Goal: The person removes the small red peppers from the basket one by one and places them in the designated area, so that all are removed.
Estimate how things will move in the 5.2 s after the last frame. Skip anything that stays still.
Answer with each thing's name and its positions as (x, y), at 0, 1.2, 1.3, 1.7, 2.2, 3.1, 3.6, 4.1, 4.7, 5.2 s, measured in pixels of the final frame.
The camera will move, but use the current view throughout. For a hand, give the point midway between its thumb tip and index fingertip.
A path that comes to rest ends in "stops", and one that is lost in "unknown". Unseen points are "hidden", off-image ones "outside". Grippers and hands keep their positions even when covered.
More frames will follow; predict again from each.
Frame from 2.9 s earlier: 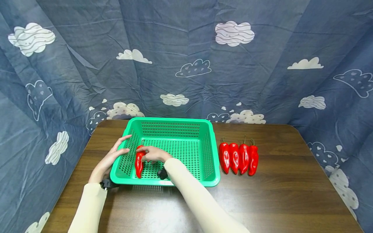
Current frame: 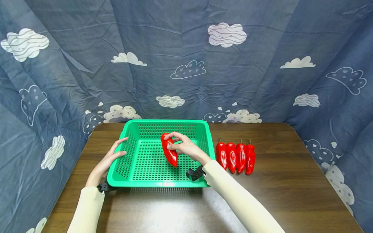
small red pepper: (170, 151) (190, 145) (192, 145) (201, 144) (209, 144) (224, 146) (234, 149) (243, 152) (255, 156) (261, 158)
right hand: (172, 143) (193, 137) (195, 138) (203, 136) (213, 136) (229, 137) (237, 139) (247, 142) (259, 146) (265, 148)

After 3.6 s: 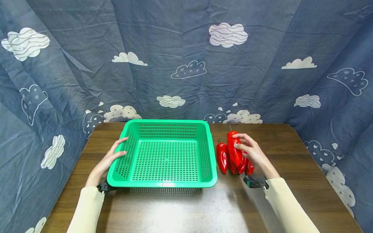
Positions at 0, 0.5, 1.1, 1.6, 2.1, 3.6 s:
small red pepper: (234, 150) (244, 153) (256, 157) (261, 159) (263, 161) (261, 162)
right hand: (238, 140) (247, 143) (260, 147) (266, 149) (267, 151) (268, 152)

